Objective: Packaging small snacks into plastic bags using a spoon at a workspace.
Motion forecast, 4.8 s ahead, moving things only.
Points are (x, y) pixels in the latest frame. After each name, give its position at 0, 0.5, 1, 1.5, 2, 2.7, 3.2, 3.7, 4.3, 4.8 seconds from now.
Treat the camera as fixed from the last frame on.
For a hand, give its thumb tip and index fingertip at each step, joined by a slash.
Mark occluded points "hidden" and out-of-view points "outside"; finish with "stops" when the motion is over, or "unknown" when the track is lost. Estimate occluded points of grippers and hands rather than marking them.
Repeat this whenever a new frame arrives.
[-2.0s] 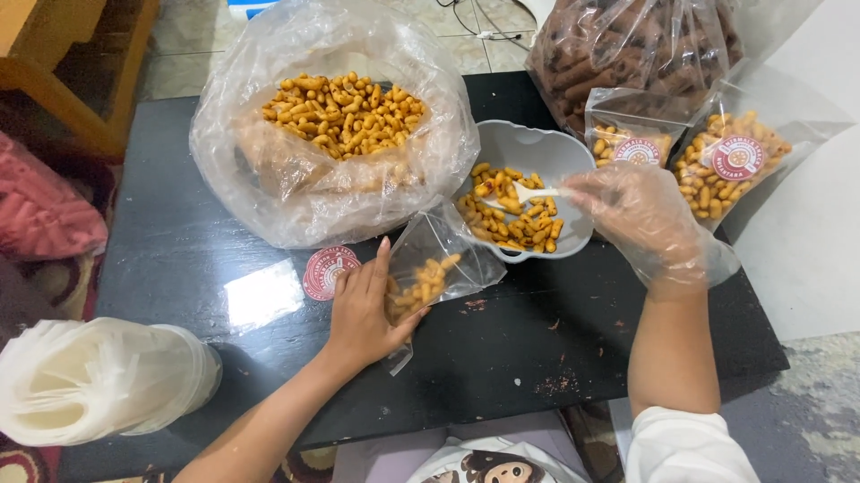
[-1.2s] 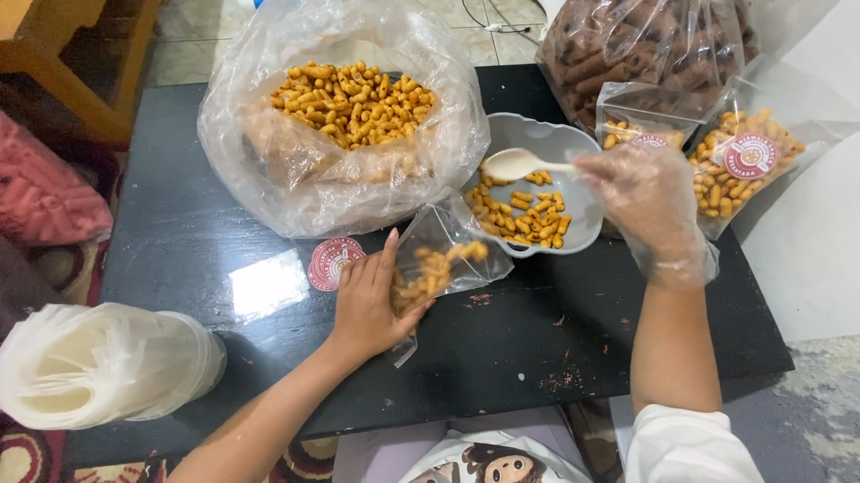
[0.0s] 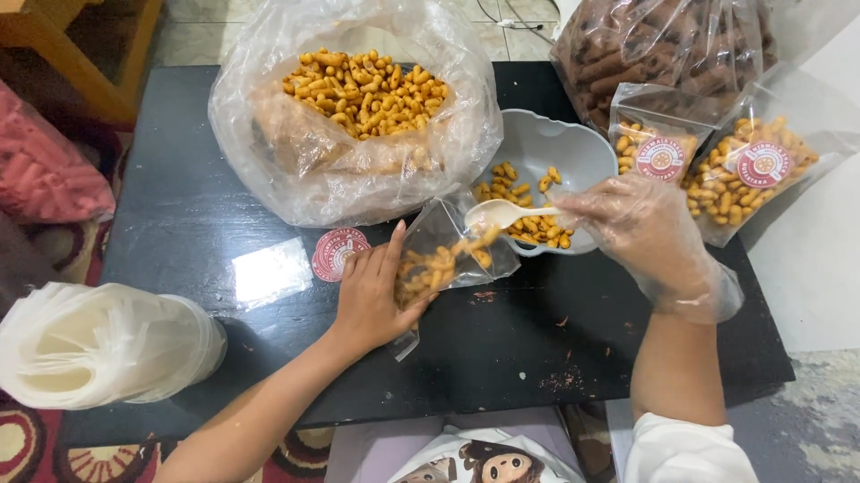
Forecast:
white plastic spoon: (515, 212) (558, 167) (540, 181) (514, 217) (545, 176) (552, 174) (554, 170) (537, 208) (551, 187) (570, 155)
right hand: (569, 213)/(557, 199) (606, 182)/(585, 178) (586, 184)/(574, 175) (563, 219)/(559, 204) (591, 186)/(569, 176) (598, 184)/(590, 171) (599, 183)/(597, 172) (572, 205)/(562, 201) (603, 190)/(593, 179) (605, 174)/(606, 152)

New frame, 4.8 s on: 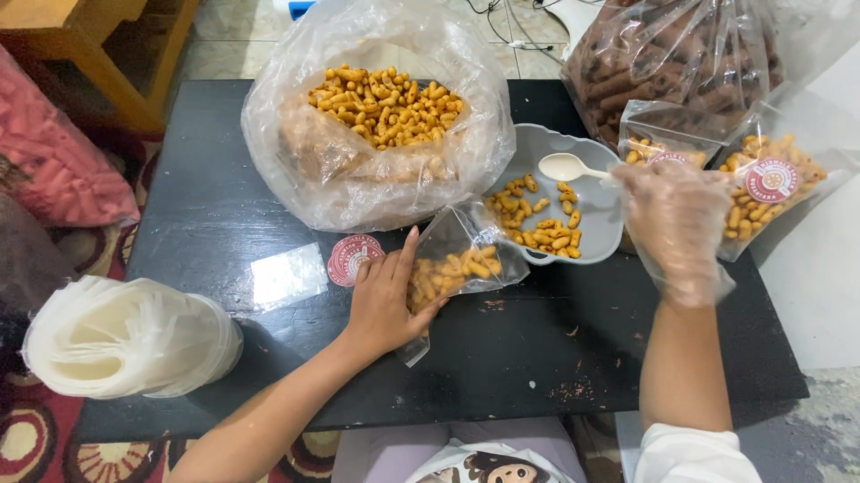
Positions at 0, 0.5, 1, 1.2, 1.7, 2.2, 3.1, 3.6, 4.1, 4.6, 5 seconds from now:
white plastic spoon: (580, 169) (536, 200) (556, 203) (516, 239) (575, 184) (548, 207) (540, 201) (548, 190) (541, 195) (518, 226) (588, 180)
right hand: (615, 187)/(616, 167) (580, 200)/(556, 191) (614, 212)/(593, 202) (576, 231)/(546, 220) (628, 193)/(602, 181) (584, 206)/(567, 200) (611, 204)/(582, 200) (595, 199)/(576, 192) (586, 197)/(572, 185) (580, 219)/(561, 206) (641, 190)/(612, 193)

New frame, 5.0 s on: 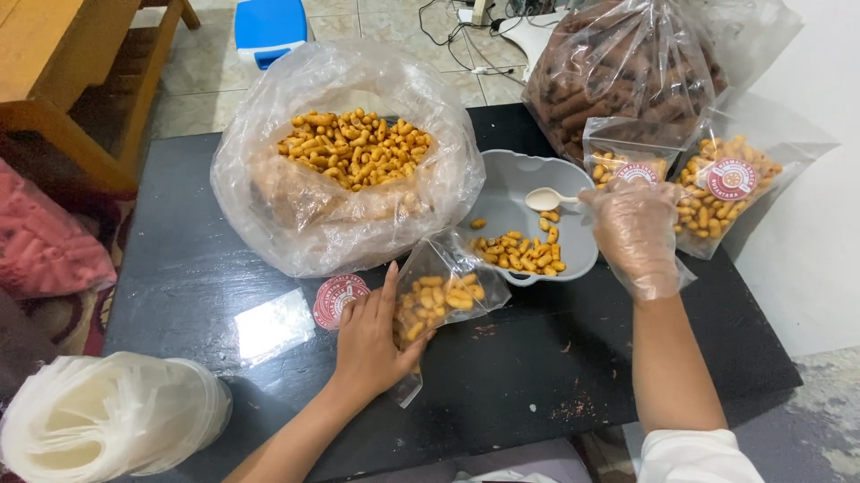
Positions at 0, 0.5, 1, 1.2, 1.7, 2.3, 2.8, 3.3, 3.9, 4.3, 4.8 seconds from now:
white plastic spoon: (558, 199) (523, 231) (506, 236) (498, 226) (525, 203) (514, 233) (535, 222) (573, 204) (533, 231) (541, 215) (557, 193)
right hand: (608, 203)/(581, 208) (558, 229)/(547, 221) (552, 236)/(541, 226) (551, 229)/(534, 218) (559, 209)/(559, 198) (554, 228)/(538, 222) (597, 223)/(571, 215) (622, 208)/(621, 202) (575, 224)/(566, 222) (591, 215)/(572, 204) (615, 203)/(588, 199)

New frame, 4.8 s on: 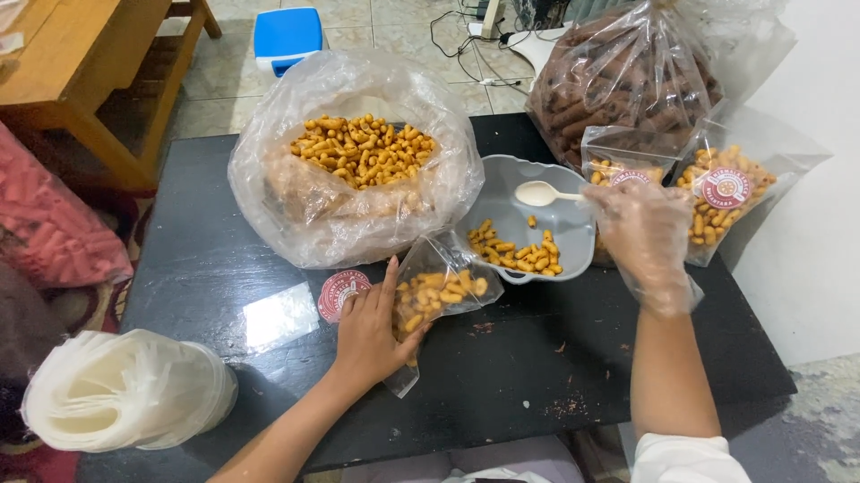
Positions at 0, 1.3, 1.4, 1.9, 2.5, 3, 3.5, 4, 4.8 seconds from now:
white plastic spoon: (554, 195) (502, 237) (509, 216) (511, 211) (518, 225) (498, 247) (553, 210) (517, 246) (496, 243)
right hand: (609, 205)/(583, 201) (562, 225)/(539, 223) (580, 213)/(550, 213) (567, 220)/(537, 214) (558, 224)/(552, 216) (561, 228)/(540, 229) (605, 207)/(583, 209) (549, 238)/(545, 234) (567, 227)/(541, 226)

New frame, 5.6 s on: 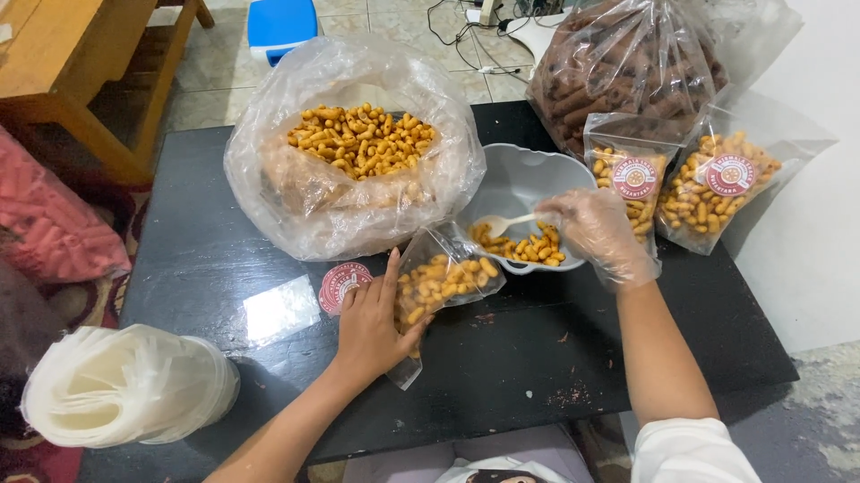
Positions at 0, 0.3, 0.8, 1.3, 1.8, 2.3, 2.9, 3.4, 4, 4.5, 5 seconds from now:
white plastic spoon: (509, 221) (507, 226) (495, 232) (545, 201) (503, 230) hidden hidden hidden (579, 288) stops
small clear unlabeled zip bag of snacks: (437, 282) (437, 281) (437, 282) (435, 287) (407, 286) (427, 297) (428, 293) (445, 310) (449, 307) (452, 318) (452, 294)
left hand: (430, 320)/(395, 252) (430, 321)/(394, 253) (430, 321)/(394, 253) (425, 321)/(389, 255) (415, 313)/(365, 259) (448, 315)/(395, 256) (457, 332)/(380, 265) (457, 335)/(397, 272) (463, 338)/(405, 276) (474, 364)/(404, 272) (467, 341)/(401, 265)
right hand: (545, 217)/(537, 212) (546, 220)/(541, 214) (560, 220)/(541, 219) (597, 201)/(582, 197) (540, 236)/(542, 228) (457, 321)/(466, 266) (443, 272)/(458, 275) (444, 281)/(446, 296) (455, 272)/(453, 280) (433, 281)/(439, 282) (488, 257)/(448, 260)

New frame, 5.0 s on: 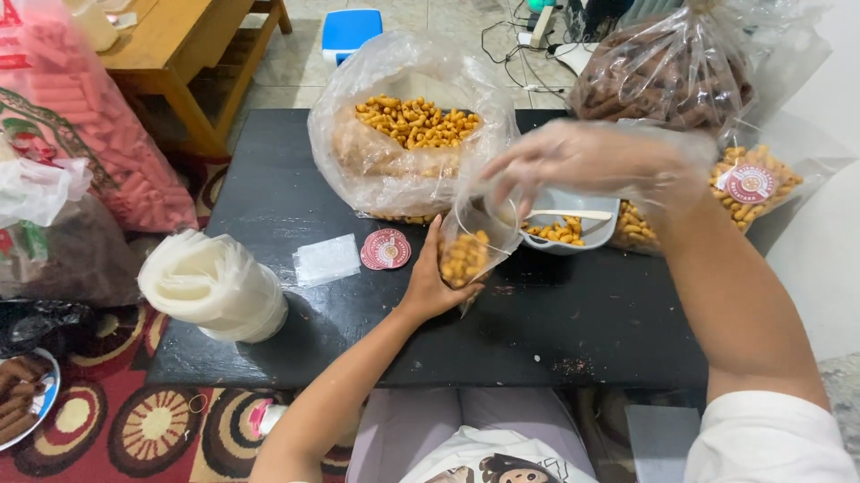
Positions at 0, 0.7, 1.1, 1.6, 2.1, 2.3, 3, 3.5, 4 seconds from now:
white plastic spoon: (570, 213) (525, 205) (530, 187) (517, 196) (517, 186) (518, 184) (521, 181) (527, 188) (523, 193)
small clear unlabeled zip bag of snacks: (476, 244) (474, 243) (470, 246) (448, 261) (423, 264) (441, 270) (399, 289) (370, 280) (367, 283)
left hand: (483, 288)/(435, 214) (476, 291)/(443, 221) (462, 290)/(436, 222) (444, 307)/(415, 241) (418, 313)/(382, 251) (416, 318)/(400, 252) (403, 346)/(373, 268) (409, 297)/(358, 254) (478, 275)/(472, 242)
right hand: (508, 178)/(476, 188) (549, 222)/(553, 213) (549, 222)/(522, 208) (522, 215)/(518, 194) (532, 218)/(521, 198) (528, 220)/(524, 206) (525, 212)/(519, 199) (532, 222)/(525, 208) (532, 224)/(514, 215)

